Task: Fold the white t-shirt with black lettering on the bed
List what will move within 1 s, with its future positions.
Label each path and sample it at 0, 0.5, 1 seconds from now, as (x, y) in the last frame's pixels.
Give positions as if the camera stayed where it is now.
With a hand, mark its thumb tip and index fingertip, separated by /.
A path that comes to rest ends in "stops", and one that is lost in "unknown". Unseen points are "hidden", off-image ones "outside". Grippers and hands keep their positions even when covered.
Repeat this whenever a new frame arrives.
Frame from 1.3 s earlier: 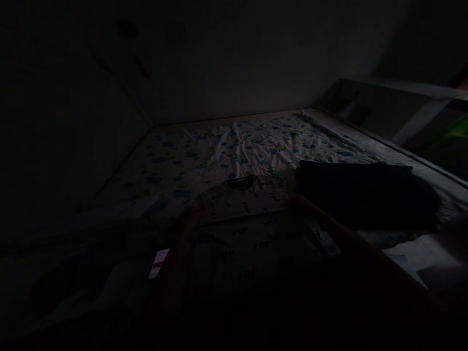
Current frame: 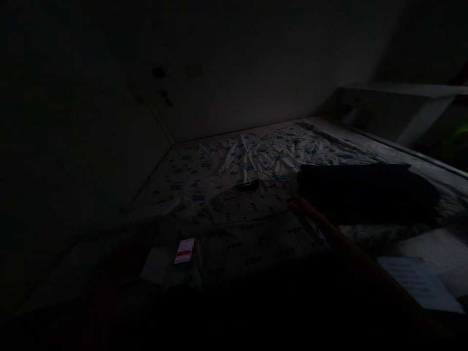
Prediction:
right hand: (288, 206)/(287, 202) (287, 201)/(286, 199) (284, 197)/(287, 198)

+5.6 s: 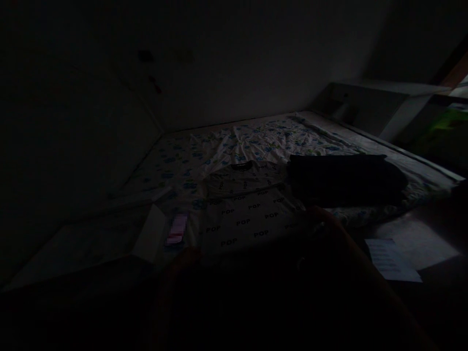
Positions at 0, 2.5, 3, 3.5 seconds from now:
white t-shirt with black lettering: (249, 216) (246, 206) (246, 201) (245, 195)
right hand: (304, 219)/(308, 221) (266, 166)/(270, 166) unknown

